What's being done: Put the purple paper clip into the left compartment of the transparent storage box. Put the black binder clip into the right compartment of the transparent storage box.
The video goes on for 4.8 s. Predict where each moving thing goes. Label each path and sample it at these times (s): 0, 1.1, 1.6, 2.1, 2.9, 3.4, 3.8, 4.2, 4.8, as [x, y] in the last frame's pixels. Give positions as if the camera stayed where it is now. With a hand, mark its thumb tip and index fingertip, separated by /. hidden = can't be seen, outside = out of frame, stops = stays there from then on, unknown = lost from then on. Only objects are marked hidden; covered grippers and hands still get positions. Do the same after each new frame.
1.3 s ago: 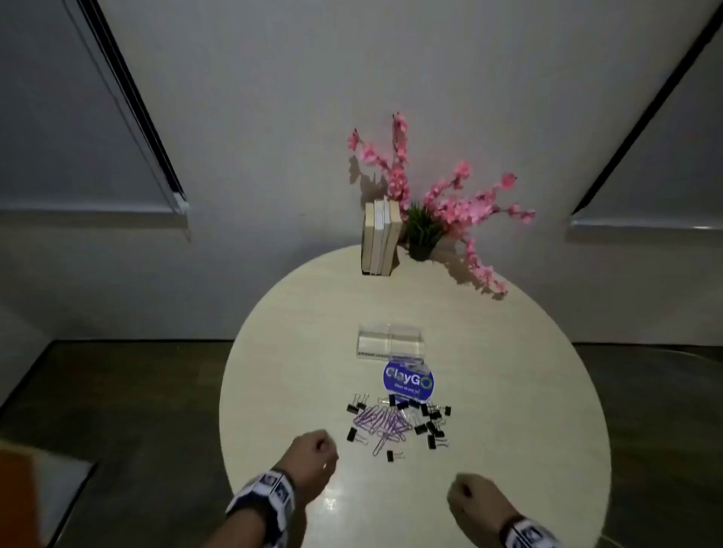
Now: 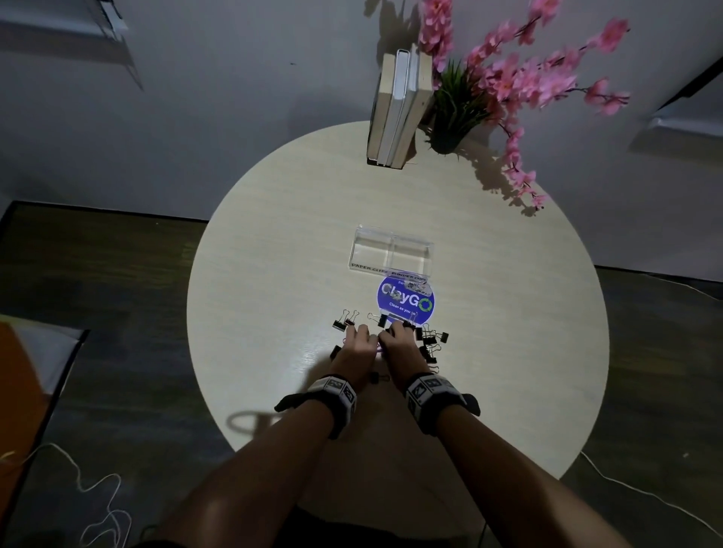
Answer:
bunch of purple paper clips: [377, 348] [375, 237] [377, 256] stops
purple paper clip: hidden [379, 342] [379, 342] hidden hidden [401, 303] [372, 246] hidden hidden
bunch of black binder clips: [428, 340] [428, 340] [428, 340] [428, 340] [428, 340] [428, 340] [428, 340] [418, 346] [409, 339]
left hand: [361, 349]/[362, 366] [365, 245]/[372, 237] [360, 250]/[371, 247] [351, 351]/[355, 346] [349, 328]/[360, 328] [362, 248]/[377, 243] [353, 336]/[343, 306] [366, 396]/[353, 324] [386, 345]/[395, 327]
right hand: [391, 374]/[385, 365] [388, 237]/[380, 233] [390, 244]/[380, 244] [386, 350]/[376, 344] [390, 358]/[386, 349] [402, 311]/[392, 301] [378, 247]/[368, 244] [421, 369]/[427, 311] [413, 354]/[407, 335]

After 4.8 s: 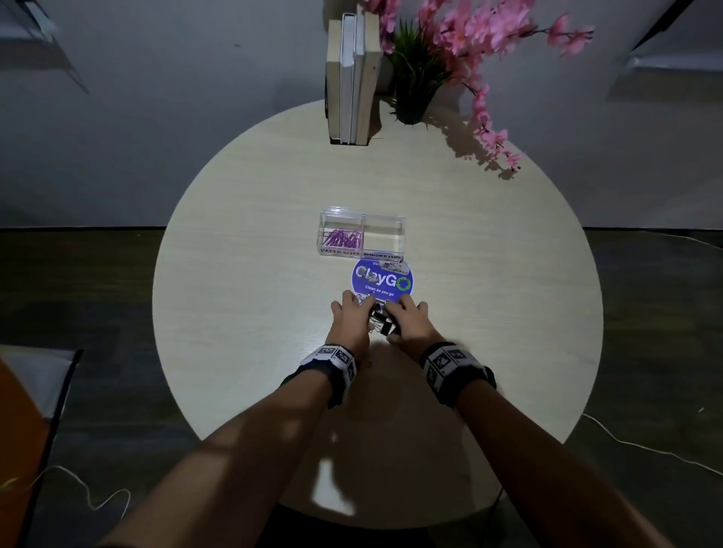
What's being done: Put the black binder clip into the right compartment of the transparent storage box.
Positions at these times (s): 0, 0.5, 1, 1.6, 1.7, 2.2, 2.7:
bunch of black binder clips: [383, 320] [382, 317] [380, 317] [386, 221] [386, 216] [387, 237] [380, 235]
left hand: [365, 329]/[372, 309] [360, 322]/[371, 302] [355, 312]/[361, 314] [372, 224]/[372, 227] [375, 225]/[376, 226] [375, 226]/[378, 220] [357, 375]/[360, 351]
right hand: [394, 335]/[386, 316] [391, 337]/[378, 310] [386, 329]/[391, 320] [385, 231]/[387, 228] [385, 228]/[387, 226] [404, 233]/[390, 228] [394, 344]/[385, 293]

